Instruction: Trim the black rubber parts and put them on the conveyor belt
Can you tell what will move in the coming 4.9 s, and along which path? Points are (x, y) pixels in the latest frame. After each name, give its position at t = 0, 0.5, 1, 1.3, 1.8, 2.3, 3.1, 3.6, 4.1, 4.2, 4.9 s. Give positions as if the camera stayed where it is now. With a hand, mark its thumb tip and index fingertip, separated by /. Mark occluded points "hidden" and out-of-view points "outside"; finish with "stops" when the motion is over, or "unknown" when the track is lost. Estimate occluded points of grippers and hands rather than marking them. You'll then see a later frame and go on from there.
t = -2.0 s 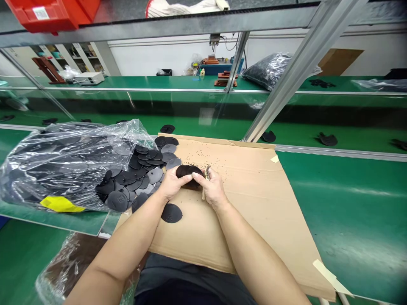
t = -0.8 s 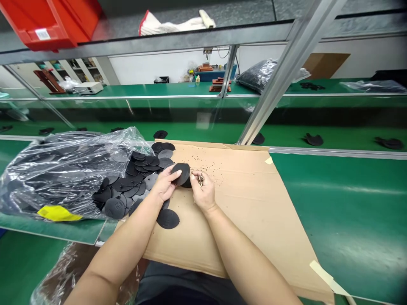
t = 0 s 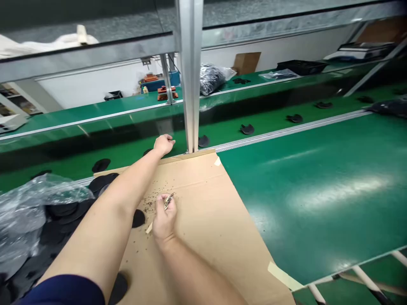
metal cutting pliers: (167, 202) (169, 201) (168, 199) (164, 201) (151, 206) (146, 213) (133, 213) (136, 212) (135, 211) (136, 211) (138, 210)
black layered rubber part: (203, 141) (203, 141) (178, 143) (160, 145) (126, 215) (123, 208) (111, 211) (109, 211) (110, 211) (109, 212) (111, 208)
right hand: (159, 195)/(158, 199) (160, 194)/(160, 200) (160, 194)/(159, 199) (153, 196)/(159, 193) (135, 210)/(142, 197) (131, 212)/(140, 202) (131, 219)/(132, 199) (133, 218)/(134, 202) (135, 217)/(133, 202) stops

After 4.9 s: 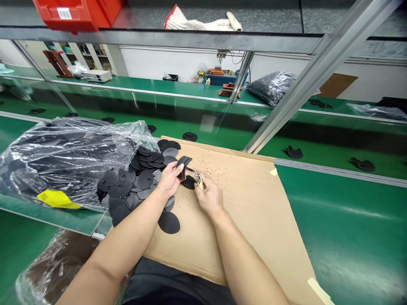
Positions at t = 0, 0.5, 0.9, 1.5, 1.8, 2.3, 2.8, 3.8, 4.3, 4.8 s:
metal cutting pliers: (198, 178) (198, 180) (190, 183) (189, 186) (190, 185) (191, 181) (218, 182) (204, 183) (212, 182) (208, 183)
black layered rubber part: (183, 166) (184, 169) (181, 176) (181, 178) (183, 177) (179, 162) (183, 166) (181, 165) (188, 172) (189, 173)
black rubber disc: (189, 182) (189, 182) hidden hidden hidden (184, 180) (206, 172) (189, 181) (197, 176) (198, 177)
left hand: (185, 165)/(180, 163) (183, 163)/(182, 161) (186, 166)/(186, 167) (187, 167)/(187, 168) (187, 165)/(186, 167) (181, 162)/(177, 157) (191, 169)/(188, 167) (190, 170)/(185, 162) (195, 178)/(193, 166) (196, 177)/(194, 170)
right hand: (197, 184)/(195, 172) (195, 184)/(194, 172) (191, 190)/(189, 175) (194, 193)/(188, 179) (194, 191)/(189, 178) (189, 185)/(190, 177) (208, 175)/(211, 174) (196, 183)/(196, 180) (202, 178)/(203, 178) (199, 178)/(200, 180)

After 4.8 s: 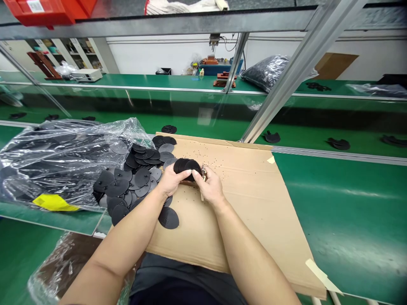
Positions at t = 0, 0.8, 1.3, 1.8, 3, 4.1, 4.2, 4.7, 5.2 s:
black layered rubber part: (185, 167) (187, 170) (187, 170) (188, 170) (196, 135) stops
left hand: (191, 171)/(190, 164) (192, 174)/(191, 168) (188, 168)/(191, 163) (190, 170)/(191, 165) (190, 135)/(188, 128) (133, 216)/(135, 205) (128, 225)/(130, 214) (130, 219)/(122, 227) (181, 160)/(180, 174)
right hand: (194, 171)/(196, 173) (193, 173)/(197, 176) (193, 177)/(191, 170) (194, 176)/(189, 174) (202, 170)/(199, 169) (198, 171)/(197, 170) (197, 171)/(195, 170) (201, 170)/(199, 169) (203, 169)/(202, 169)

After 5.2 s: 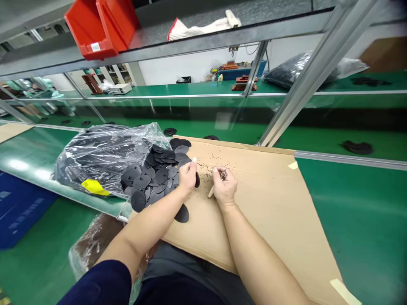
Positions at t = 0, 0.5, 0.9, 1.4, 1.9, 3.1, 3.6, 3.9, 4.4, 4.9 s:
metal cutting pliers: (221, 176) (212, 178) (209, 180) (226, 178) (220, 140) hidden hidden (212, 163) (217, 175) (231, 175)
black layered rubber part: (284, 140) (284, 140) (284, 140) (284, 140) (284, 140) hidden hidden (189, 156) (193, 158) (193, 153)
black rubber disc: (196, 180) (196, 180) (196, 180) (205, 168) (200, 162) (202, 159) (192, 159) (196, 159) (206, 159) (218, 159)
left hand: (194, 159)/(193, 173) (204, 162)/(199, 175) (202, 161)/(201, 173) (214, 173)/(210, 171) (211, 170)/(209, 171) (210, 171)/(211, 172) (207, 168)/(210, 159) (201, 159)/(208, 160) (203, 161)/(207, 166) (200, 159)/(196, 165)
right hand: (214, 169)/(213, 170) (206, 174)/(204, 173) (202, 177)/(201, 175) (221, 169)/(221, 168) (218, 140)/(215, 140) (247, 135)/(250, 134) unknown

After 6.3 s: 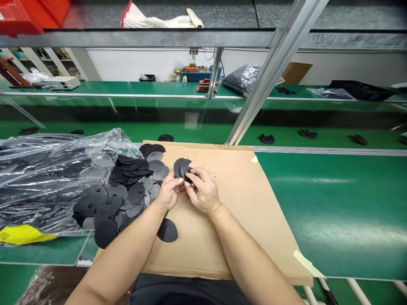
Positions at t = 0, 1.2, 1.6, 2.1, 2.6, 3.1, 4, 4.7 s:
metal cutting pliers: hidden (206, 179) (205, 180) (203, 185) (198, 187) (198, 187) (197, 171) (191, 177)
black layered rubber part: (181, 167) (185, 174) (184, 175) (186, 177) (183, 175) (185, 176) (175, 170) (177, 172)
left hand: (184, 178)/(185, 173) (186, 175)/(185, 171) (188, 178)/(187, 171) (190, 180)/(188, 173) (186, 173)/(183, 167) (184, 175)/(187, 172) (176, 168)/(175, 170) (177, 169)/(175, 171)
right hand: (188, 183)/(185, 176) (197, 173)/(198, 175) (194, 176)/(195, 175) (190, 180)/(192, 182) (188, 182)/(186, 172) (191, 181)/(187, 177) (192, 174)/(196, 166) (191, 181)/(190, 169)

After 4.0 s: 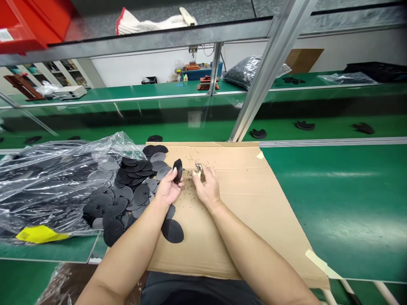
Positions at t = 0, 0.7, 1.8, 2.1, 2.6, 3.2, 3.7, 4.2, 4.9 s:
metal cutting pliers: (199, 170) (193, 176) (192, 176) (192, 176) (192, 175) (196, 175) (188, 181) (187, 183) (188, 185)
black layered rubber part: (177, 170) (179, 171) (179, 171) (179, 171) (178, 171) (175, 170) (173, 177) (175, 179) (177, 180)
right hand: (195, 173)/(198, 165) (193, 180)/(192, 168) (194, 180)/(192, 169) (195, 179)/(192, 170) (198, 179)/(193, 171) (197, 179)/(193, 170) (191, 185)/(186, 176) (191, 187)/(185, 179) (197, 189)/(188, 183)

